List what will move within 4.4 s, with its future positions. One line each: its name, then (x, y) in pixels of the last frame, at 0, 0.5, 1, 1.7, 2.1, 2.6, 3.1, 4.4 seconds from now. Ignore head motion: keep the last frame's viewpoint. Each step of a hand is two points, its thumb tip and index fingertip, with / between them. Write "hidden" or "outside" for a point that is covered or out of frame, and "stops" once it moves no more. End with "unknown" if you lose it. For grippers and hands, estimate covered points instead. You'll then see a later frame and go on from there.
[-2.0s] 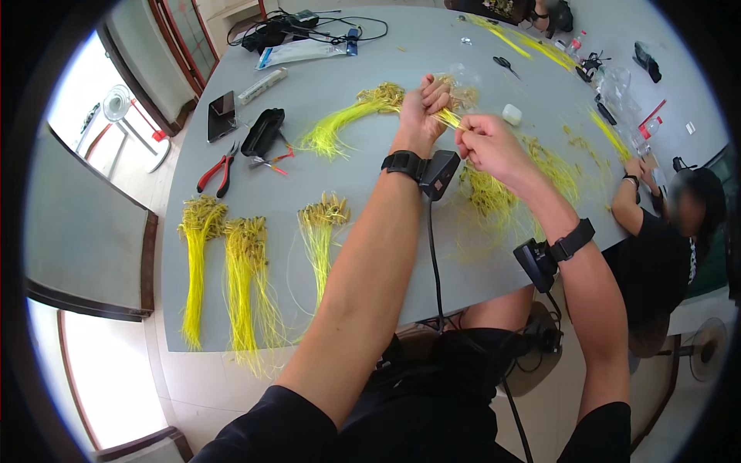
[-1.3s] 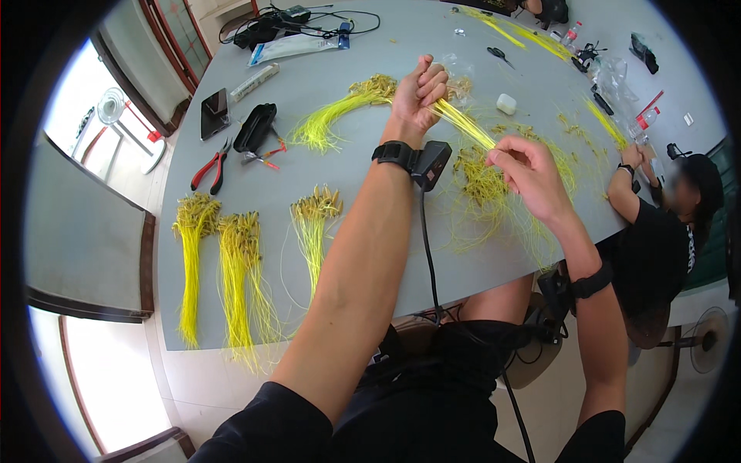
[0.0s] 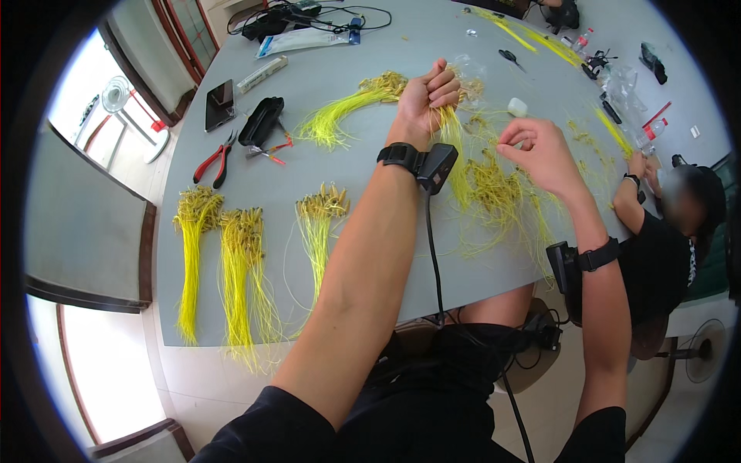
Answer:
bundle of yellow strings with gold tips: (452, 133) (450, 130) (450, 132) (454, 144) (454, 147) stops
few yellow strings with gold tips: hidden (524, 147) (515, 139) (496, 117) (495, 114) (501, 112) (497, 120) (490, 116)
left hand: (440, 66)/(440, 63) (441, 67)/(441, 64) (446, 69)/(448, 70) (483, 83)/(489, 89) (488, 94)/(492, 96) (488, 100)/(494, 102) (494, 110)/(498, 116) (493, 103)/(482, 113)
right hand: (504, 149)/(507, 145) (545, 140)/(544, 134) (532, 127)/(536, 128) (498, 107)/(501, 106) (500, 105)/(505, 109) (526, 97)/(520, 107) (507, 114)/(507, 117) (503, 112)/(502, 107)

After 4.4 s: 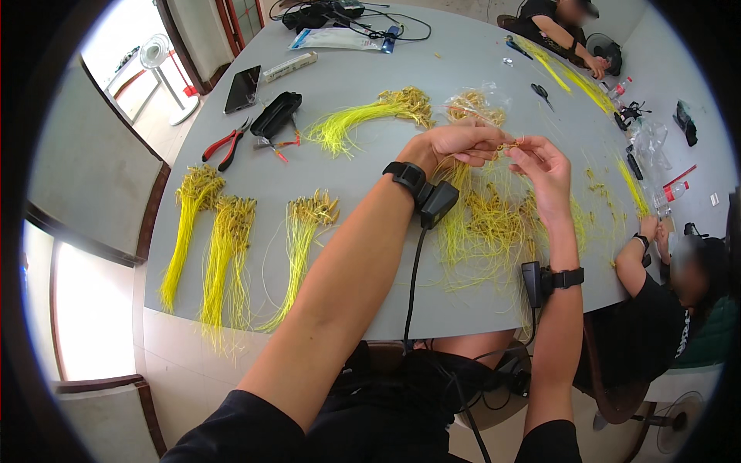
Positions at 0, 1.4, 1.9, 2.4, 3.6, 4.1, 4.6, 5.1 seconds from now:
few yellow strings with gold tips: (502, 150) (518, 149) (520, 142) (507, 150) (552, 131) (526, 133) (137, 368) (151, 365)
left hand: (508, 137)/(495, 146) (507, 135)/(495, 141) (516, 127)/(525, 142) (522, 132)/(504, 152) (511, 146)/(503, 149) (518, 141)/(511, 150) (509, 146)/(505, 157) (505, 151)/(502, 161)
right hand: (516, 149)/(517, 143) (544, 146)/(541, 132) (531, 147)/(528, 138) (522, 149)/(520, 146) (597, 126)/(595, 121) (517, 125)/(514, 113) (173, 409)/(165, 399) (157, 324)/(155, 311)

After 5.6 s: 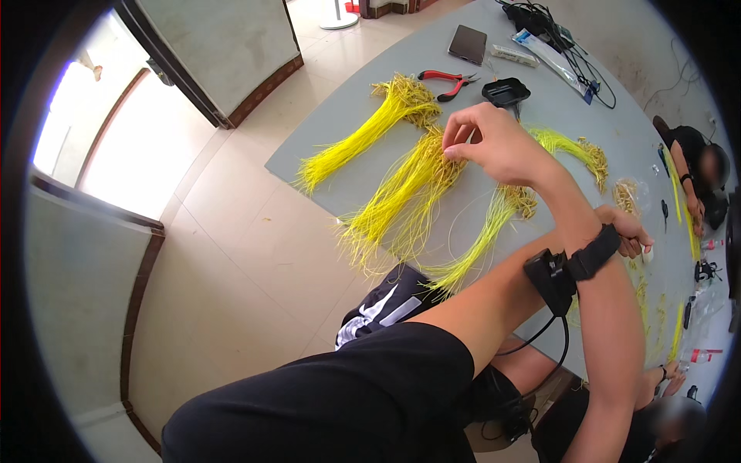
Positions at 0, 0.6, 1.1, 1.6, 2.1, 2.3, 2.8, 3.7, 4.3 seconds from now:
bundle of yellow strings with gold tips: hidden (609, 253) (605, 244) (619, 243) (627, 241) (628, 247) (601, 234) (603, 236) (602, 243)
few yellow strings with gold tips: hidden hidden hidden hidden hidden hidden hidden (628, 240) (643, 236)
left hand: (625, 232)/(623, 239) (646, 223)/(642, 226) (648, 216)/(646, 224) (660, 205)/(660, 219) (651, 197)/(651, 207) (645, 192)/(646, 198) (638, 198)/(639, 202) (638, 192)/(638, 200) (648, 226)/(642, 227)
right hand: (453, 153)/(452, 148) (592, 335)/(603, 329) (601, 425)/(620, 422) (617, 250)/(624, 238) (626, 253)/(616, 250) (629, 288)/(617, 287) (629, 287)/(629, 289) (639, 232)/(635, 231) (652, 235)/(647, 232)

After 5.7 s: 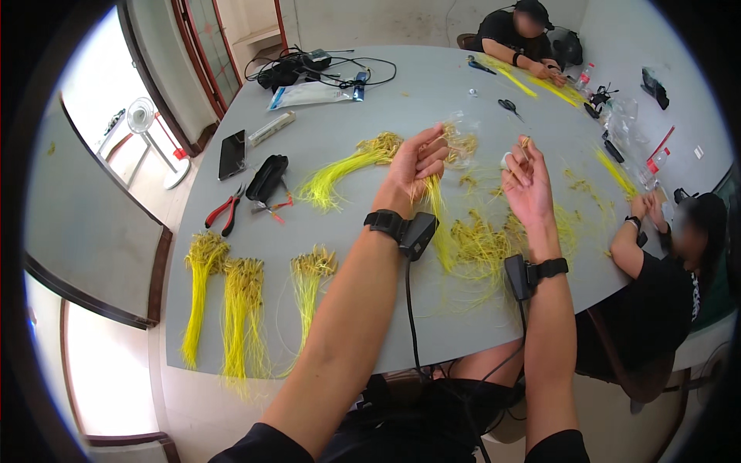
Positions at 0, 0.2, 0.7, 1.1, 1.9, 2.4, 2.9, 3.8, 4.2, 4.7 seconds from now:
bundle of yellow strings with gold tips: (435, 199) (438, 201) (437, 201) (436, 200) (438, 203) (441, 210) (441, 219) (443, 210) (445, 205) (453, 203)
few yellow strings with gold tips: (519, 162) (514, 161) (512, 172) (507, 179) (474, 200) (478, 163) (487, 154) (526, 156) (492, 186) (276, 290)
left hand: (434, 124)/(433, 134) (444, 129)/(439, 140) (434, 126)/(437, 136) (432, 126)/(435, 137) (438, 128)/(439, 139) (463, 141)/(474, 149) (475, 161)/(482, 172) (464, 147)/(471, 154) (461, 143)/(468, 149) (460, 146)/(465, 153)
right hand: (536, 144)/(526, 143) (526, 142)/(516, 142) (522, 148)/(518, 149) (514, 156)/(514, 151) (473, 183)/(468, 176) (491, 150)/(486, 151) (509, 143)/(505, 142) (593, 171)/(586, 175) (519, 161)/(514, 162) (296, 274)/(296, 267)

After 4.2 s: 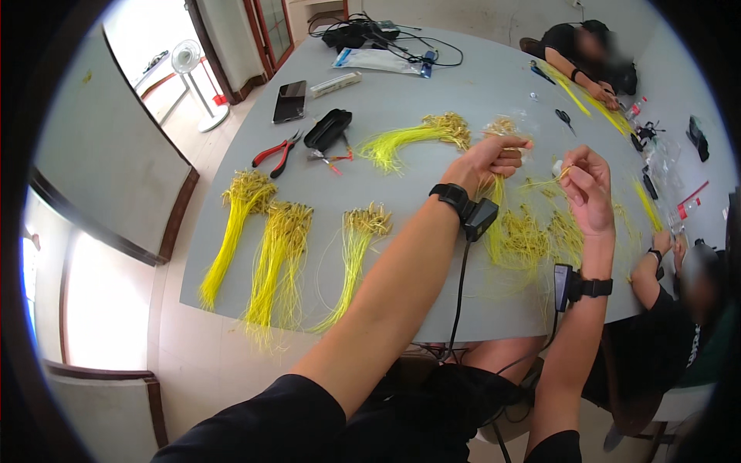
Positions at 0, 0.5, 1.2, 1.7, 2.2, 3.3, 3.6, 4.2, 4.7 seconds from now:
bundle of yellow strings with gold tips: (497, 194) (505, 194) (516, 194) hidden hidden (496, 196) stops
few yellow strings with gold tips: (553, 185) (344, 235) (293, 266) (179, 374) (287, 260) hidden hidden hidden hidden
few yellow strings with gold tips: hidden hidden hidden hidden hidden (556, 283) (559, 275) (580, 235) (591, 151)
left hand: (523, 140)/(529, 148) (522, 143)/(525, 151) (528, 149)/(531, 155) (531, 152)/(533, 157) (532, 156)/(535, 160) (512, 130)/(520, 138) (514, 132)/(520, 141) (515, 134)/(521, 144) (518, 138)/(523, 147)
right hand: (581, 169)/(576, 169) (375, 221)/(375, 214) (300, 228)/(303, 222) (195, 341)/(196, 333) (292, 216)/(295, 215) (565, 262)/(567, 261) (565, 256)/(568, 255) (598, 211)/(594, 208) (616, 125)/(611, 118)

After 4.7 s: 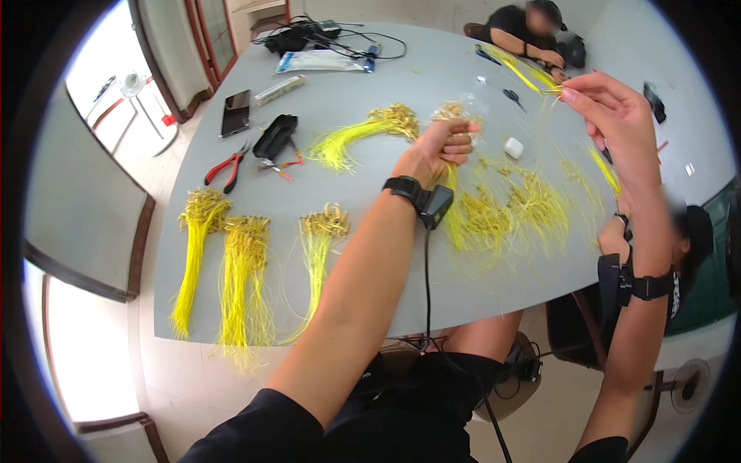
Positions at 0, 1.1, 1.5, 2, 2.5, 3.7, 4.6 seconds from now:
bundle of yellow strings with gold tips: (453, 185) (455, 208) (456, 208) (457, 206) (457, 205) (478, 236) (465, 195)
few yellow strings with gold tips: (544, 125) (499, 155) (524, 131) (541, 129) (546, 128) (194, 359) hidden
left hand: (467, 121)/(473, 130) (500, 147)/(505, 164) (499, 150)/(500, 163) (499, 151)/(500, 162) (496, 150)/(500, 161) (503, 155)/(509, 166) (479, 118)/(486, 132)
right hand: (568, 97)/(563, 92) (507, 140)/(508, 140) (553, 110)/(551, 115) (593, 107)/(589, 110) (604, 103)/(600, 105) (194, 296)/(197, 286) (408, 111)/(404, 105)

